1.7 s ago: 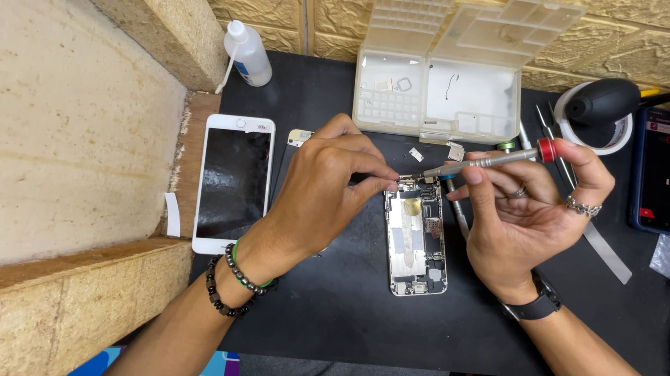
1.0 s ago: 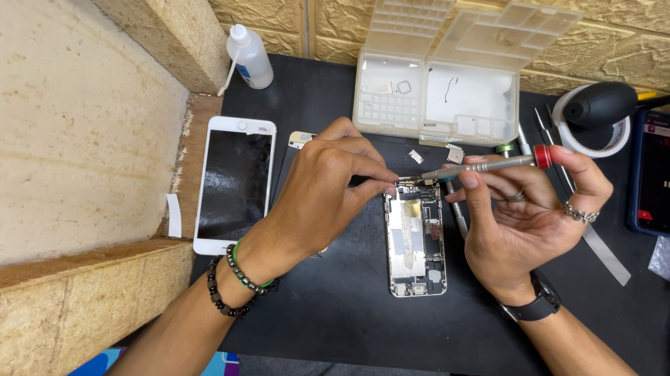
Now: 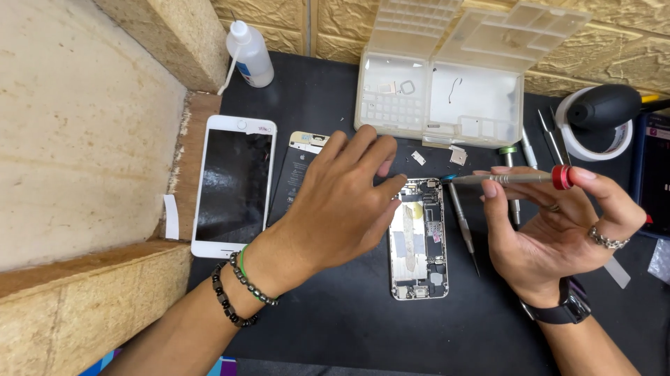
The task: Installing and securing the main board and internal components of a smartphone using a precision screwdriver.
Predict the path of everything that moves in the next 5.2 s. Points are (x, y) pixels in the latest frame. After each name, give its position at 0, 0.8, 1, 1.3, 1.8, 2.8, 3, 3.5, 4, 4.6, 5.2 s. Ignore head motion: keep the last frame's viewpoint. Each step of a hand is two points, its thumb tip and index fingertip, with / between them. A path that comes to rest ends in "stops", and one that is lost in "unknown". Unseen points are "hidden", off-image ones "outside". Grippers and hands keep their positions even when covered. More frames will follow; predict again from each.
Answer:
silver precision screwdriver with red cap: (502, 179) (485, 186) (482, 187) (482, 187) (480, 188) (468, 181) (468, 179) stops
left hand: (392, 195)/(378, 196) (399, 205)/(374, 207) stops
right hand: (490, 177)/(570, 178) (468, 183)/(534, 183) (464, 181)/(537, 189) (466, 181)/(536, 190) (460, 184)/(531, 190) (452, 186)/(516, 178) (447, 176)/(511, 178) (454, 179)/(509, 174) (444, 182)/(507, 169) (430, 182)/(505, 165) (442, 176)/(508, 163)

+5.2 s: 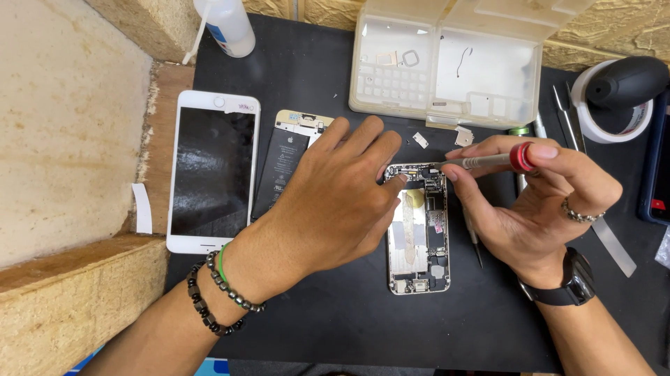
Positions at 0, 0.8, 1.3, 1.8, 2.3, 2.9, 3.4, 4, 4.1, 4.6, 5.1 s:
silver precision screwdriver with red cap: (483, 162) (486, 159) (485, 161) (486, 162) (486, 162) (485, 160) (487, 163) (487, 160) (487, 160) (494, 157) (520, 175)
left hand: (397, 187)/(374, 196) (363, 191)/(355, 197) (362, 189)/(353, 200) (365, 186)/(351, 203) (372, 200)/(358, 216) (365, 185)/(362, 202) (371, 201)/(371, 203) (347, 156)/(357, 191) (346, 159)/(354, 190) (349, 159)/(353, 191) (356, 182)/(360, 201)
right hand: (449, 163)/(534, 150) (456, 165)/(540, 151) (455, 156)/(534, 150) (460, 163)/(540, 154) (460, 162)/(541, 155) (466, 163)/(542, 154) (454, 161)/(536, 163) (467, 164)/(522, 144) (474, 161)/(536, 146) (480, 156)/(537, 138) (499, 169)/(586, 167)

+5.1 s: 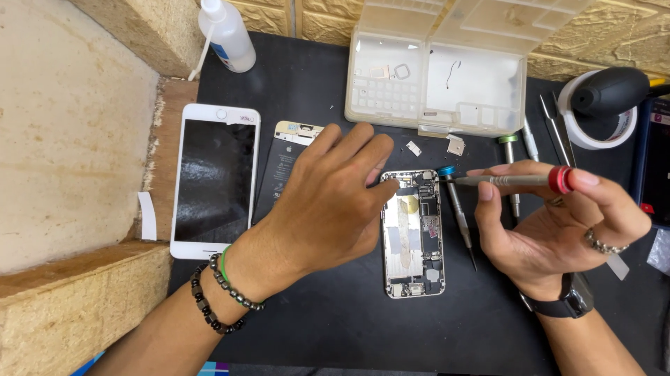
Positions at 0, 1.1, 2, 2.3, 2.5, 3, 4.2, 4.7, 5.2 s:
silver precision screwdriver with red cap: (506, 181) (493, 187) (494, 186) (491, 184) (491, 185) (490, 182) (489, 170) stops
left hand: (352, 189)/(355, 207) (355, 197)/(349, 218) (356, 195)/(349, 218) (355, 197)/(349, 218) (354, 196)/(347, 219) (355, 197)/(348, 218) (348, 183)/(356, 204) (323, 162)/(364, 177) (321, 167)/(354, 186)
right hand: (487, 175)/(564, 172) (470, 182)/(554, 184) (474, 180)/(559, 186) (469, 178)/(553, 185) (468, 178)/(551, 183) (465, 177)/(546, 178) (452, 165)/(532, 158) (455, 166)/(535, 161) (458, 171)/(533, 165)

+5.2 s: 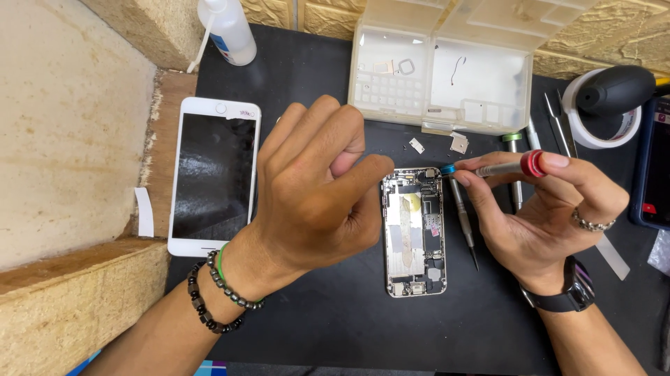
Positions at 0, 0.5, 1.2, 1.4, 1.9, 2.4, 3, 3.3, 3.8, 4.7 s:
silver precision screwdriver with red cap: (494, 169) (523, 173) (537, 156) (538, 157) (540, 156) (546, 155) stops
left hand: (325, 164)/(359, 184) (332, 158)/(350, 167) (349, 168)/(366, 169) (349, 170)/(361, 173) (346, 167)/(359, 173) (345, 169)/(354, 177) (344, 168)/(352, 179) (339, 158)/(344, 177) (326, 144)/(344, 163) (325, 145)/(340, 165)
right hand: (463, 169)/(542, 164) (483, 161)/(591, 160) (507, 138)/(622, 133) (508, 137)/(621, 136) (509, 138)/(621, 136) (515, 137)/(632, 139) (527, 134)/(647, 138) (532, 134)/(650, 132) (528, 136)/(643, 131) (526, 136)/(643, 135)

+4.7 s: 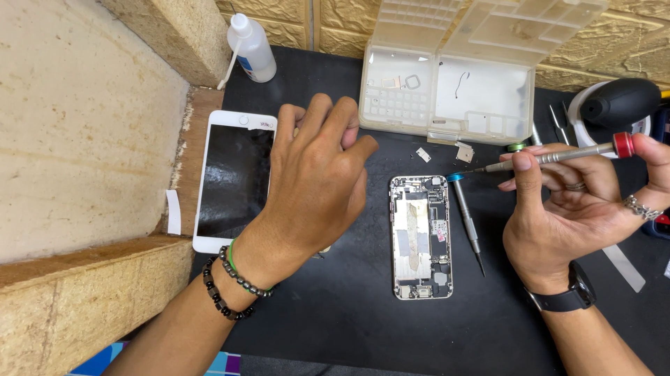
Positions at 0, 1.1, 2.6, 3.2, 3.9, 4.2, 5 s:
silver precision screwdriver with red cap: (548, 158) (546, 158) (545, 156) (541, 156) (547, 156) (552, 158) (440, 174)
left hand: (337, 150)/(351, 168) (339, 153)/(355, 168) (337, 140)/(343, 179) (330, 156)/(330, 197) (334, 148)/(329, 196) (317, 153)/(326, 196) (315, 163)/(331, 197)
right hand: (526, 142)/(633, 139) (525, 143)/(629, 140) (518, 141)/(624, 139) (520, 141)/(628, 132) (527, 140)/(633, 133) (526, 142)/(539, 159) (412, 163)/(460, 174)

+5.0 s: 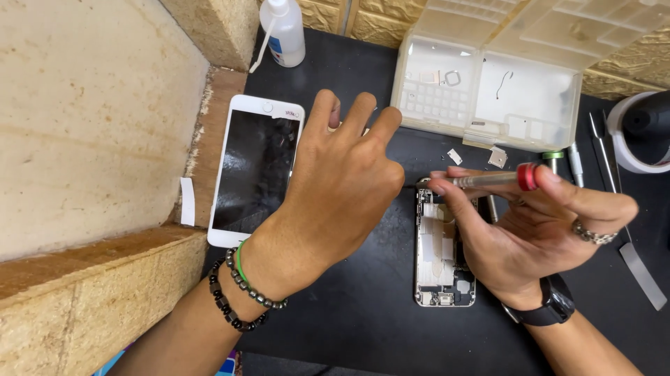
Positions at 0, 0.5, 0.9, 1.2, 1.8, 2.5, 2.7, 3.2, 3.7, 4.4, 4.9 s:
silver precision screwdriver with red cap: (476, 182) (460, 181) (459, 181) (469, 174) (570, 186) (552, 181) stops
left hand: (347, 162)/(362, 200) (364, 164)/(367, 201) (364, 162)/(367, 202) (349, 165)/(362, 203) (392, 171)/(383, 203) (401, 192)/(397, 205) (401, 186)/(396, 206) (399, 195)/(398, 208) stops
right hand: (446, 167)/(500, 184) (424, 179)/(453, 189) (425, 174)/(450, 190) (435, 167)/(515, 164) (530, 164)/(619, 162) (512, 169)/(601, 151) (508, 173)/(654, 183) (504, 172)/(630, 179) (506, 170)/(639, 182) (508, 173)/(647, 185) (514, 171)/(665, 247)

